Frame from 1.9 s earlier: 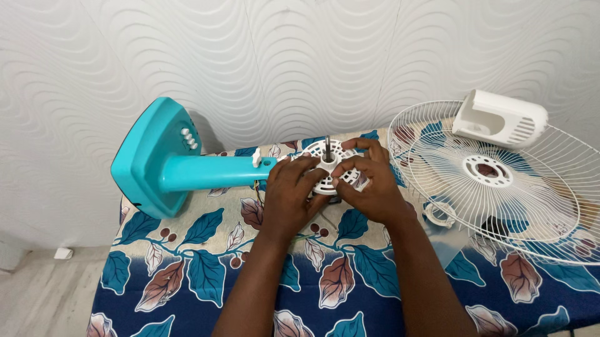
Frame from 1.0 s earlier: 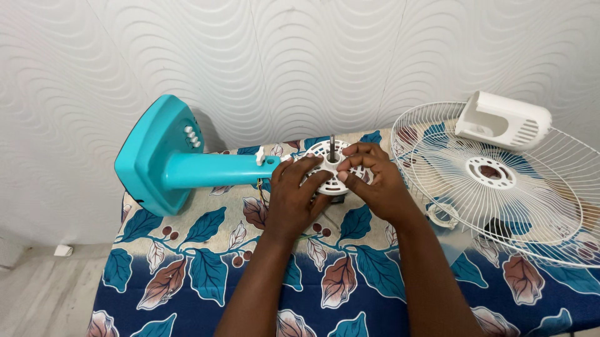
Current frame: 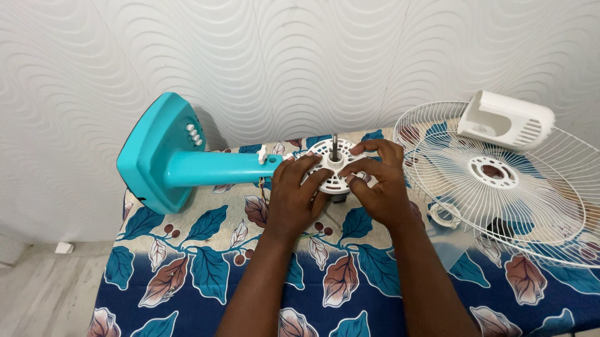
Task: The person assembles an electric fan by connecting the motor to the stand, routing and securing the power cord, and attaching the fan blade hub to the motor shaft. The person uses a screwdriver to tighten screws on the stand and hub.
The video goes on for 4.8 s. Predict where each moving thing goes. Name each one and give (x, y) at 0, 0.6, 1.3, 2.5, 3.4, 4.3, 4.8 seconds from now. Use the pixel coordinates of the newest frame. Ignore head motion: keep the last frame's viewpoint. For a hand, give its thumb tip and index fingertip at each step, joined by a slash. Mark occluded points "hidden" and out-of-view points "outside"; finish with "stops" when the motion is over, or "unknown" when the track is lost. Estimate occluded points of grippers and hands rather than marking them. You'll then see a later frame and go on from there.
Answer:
green-handled screwdriver: hidden (304, 239) (333, 204) (343, 131) (342, 141) (336, 140) (341, 143)
right hand: (352, 180)/(346, 171) (295, 242)/(304, 237) (346, 217)/(340, 205) (347, 140)/(337, 105) (345, 147)/(335, 117) (334, 142)/(327, 113) (337, 144)/(333, 118)

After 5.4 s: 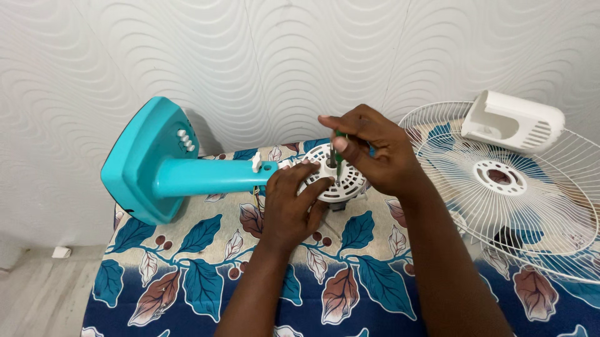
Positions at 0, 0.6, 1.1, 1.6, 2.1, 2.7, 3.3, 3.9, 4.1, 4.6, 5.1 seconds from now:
green-handled screwdriver: (339, 153) (343, 150) (340, 150) (342, 150) (332, 152) (335, 150) (359, 138) (340, 143) (337, 144) (346, 143) (347, 142)
left hand: (323, 202)/(329, 180) (324, 202)/(329, 179) (323, 203)/(328, 179) (323, 202)/(328, 179) (323, 202)/(328, 178) (323, 202)/(328, 179) (323, 202)/(327, 178) (325, 197)/(304, 170) (326, 198)/(305, 170) (317, 211)/(302, 178) (187, 268)/(174, 259)
right hand: (334, 149)/(327, 122) (328, 155)/(325, 127) (329, 158)/(324, 128) (336, 152)/(327, 124) (324, 156)/(313, 130) (325, 156)/(318, 133) (342, 128)/(345, 104) (331, 142)/(328, 140) (332, 145)/(327, 150) (334, 147)/(334, 148) (336, 146)/(335, 147)

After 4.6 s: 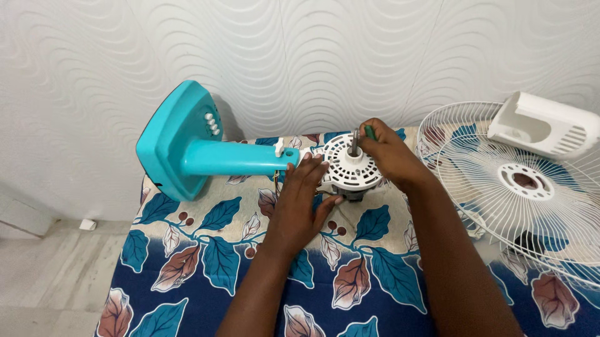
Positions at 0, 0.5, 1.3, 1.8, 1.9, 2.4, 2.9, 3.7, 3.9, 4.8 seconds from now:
left hand: (337, 199)/(325, 165) (209, 242)/(198, 233) (191, 249)/(186, 248) (248, 218)/(246, 209) (281, 191)/(280, 182) (340, 158)/(339, 147) (341, 160)/(344, 145) (333, 169)/(341, 156) (335, 170)/(343, 158) (331, 169)/(337, 158)

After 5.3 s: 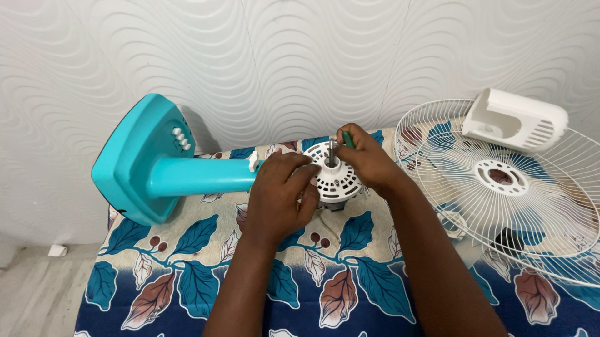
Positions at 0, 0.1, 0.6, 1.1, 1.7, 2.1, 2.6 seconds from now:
green-handled screwdriver: (348, 140) (348, 140) (348, 141) (350, 140) (350, 139) (367, 124) (347, 148)
left hand: (311, 185)/(315, 169) (312, 182)/(314, 168) (309, 182)/(310, 166) (319, 182)/(312, 156) (315, 164)/(310, 156) (310, 144)/(309, 140) (322, 151)/(306, 134)
right hand: (335, 151)/(337, 145) (335, 150)/(337, 144) (335, 150)/(337, 143) (336, 149)/(338, 142) (337, 148)/(339, 141) (345, 120)/(349, 111) (314, 152)/(319, 144)

